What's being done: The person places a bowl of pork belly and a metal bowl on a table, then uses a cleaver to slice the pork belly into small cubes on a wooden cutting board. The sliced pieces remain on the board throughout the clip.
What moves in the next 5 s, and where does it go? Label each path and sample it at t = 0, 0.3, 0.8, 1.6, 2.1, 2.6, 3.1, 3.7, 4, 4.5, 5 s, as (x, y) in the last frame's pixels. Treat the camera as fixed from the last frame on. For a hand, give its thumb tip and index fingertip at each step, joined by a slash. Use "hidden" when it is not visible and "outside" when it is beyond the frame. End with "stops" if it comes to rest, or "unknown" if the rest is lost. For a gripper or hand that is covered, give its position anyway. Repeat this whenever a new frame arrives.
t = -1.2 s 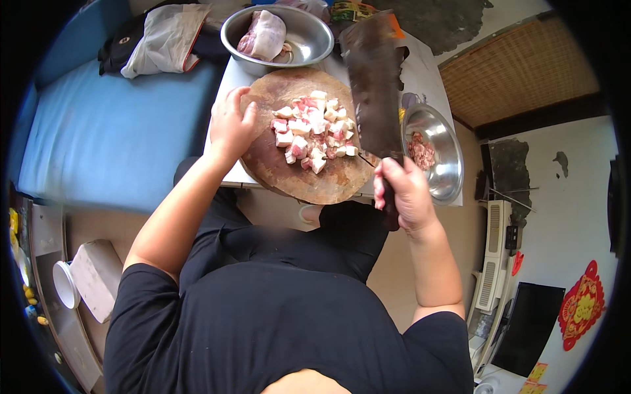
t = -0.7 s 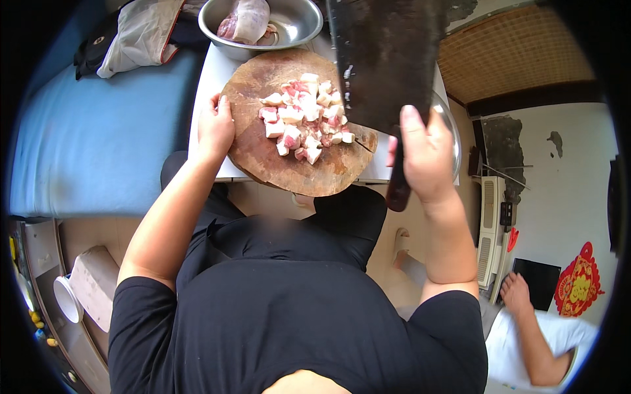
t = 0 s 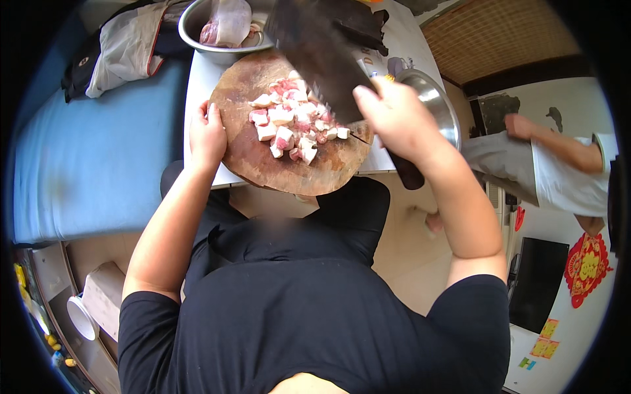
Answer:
cleaver with dark wooden handle: (323, 67) (311, 73) (334, 66) (318, 83) (330, 61) (317, 91) (313, 82) (311, 95) (298, 97) (312, 94) (323, 78)
right hand: (354, 93)/(358, 94) (348, 102)/(354, 105) (355, 109)/(360, 110) (347, 110)/(354, 113) (359, 97)/(360, 99) (354, 117)/(357, 117) (349, 112)/(356, 114) (346, 127)/(352, 126) (337, 128)/(344, 132) (348, 119)/(354, 119) (357, 121)/(360, 125)

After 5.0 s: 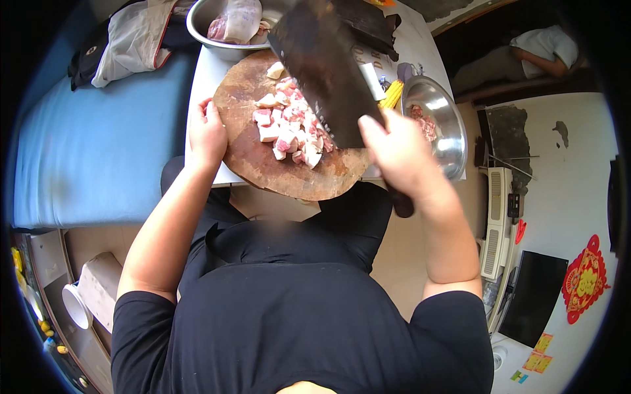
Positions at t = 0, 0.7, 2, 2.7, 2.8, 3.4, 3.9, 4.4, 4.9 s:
cleaver with dark wooden handle: (325, 79) (348, 62) (336, 87) (330, 96) (342, 78) (324, 95) (343, 96) (394, 132) (390, 132)
left hand: (211, 103)/(213, 100) (214, 103)/(215, 101) (213, 103)/(214, 100) (215, 102)/(215, 100) (214, 103)/(215, 101) (216, 102)/(217, 100) (217, 103)/(214, 98) (278, 70)/(267, 61) (319, 118)/(321, 104)
right hand: (358, 124)/(362, 129) (370, 118)/(373, 117) (371, 118)/(376, 121) (367, 128)/(372, 132) (373, 126)/(374, 127) (359, 118)/(369, 127) (380, 130)/(379, 143) (404, 162)/(394, 169) (397, 156)/(390, 171)

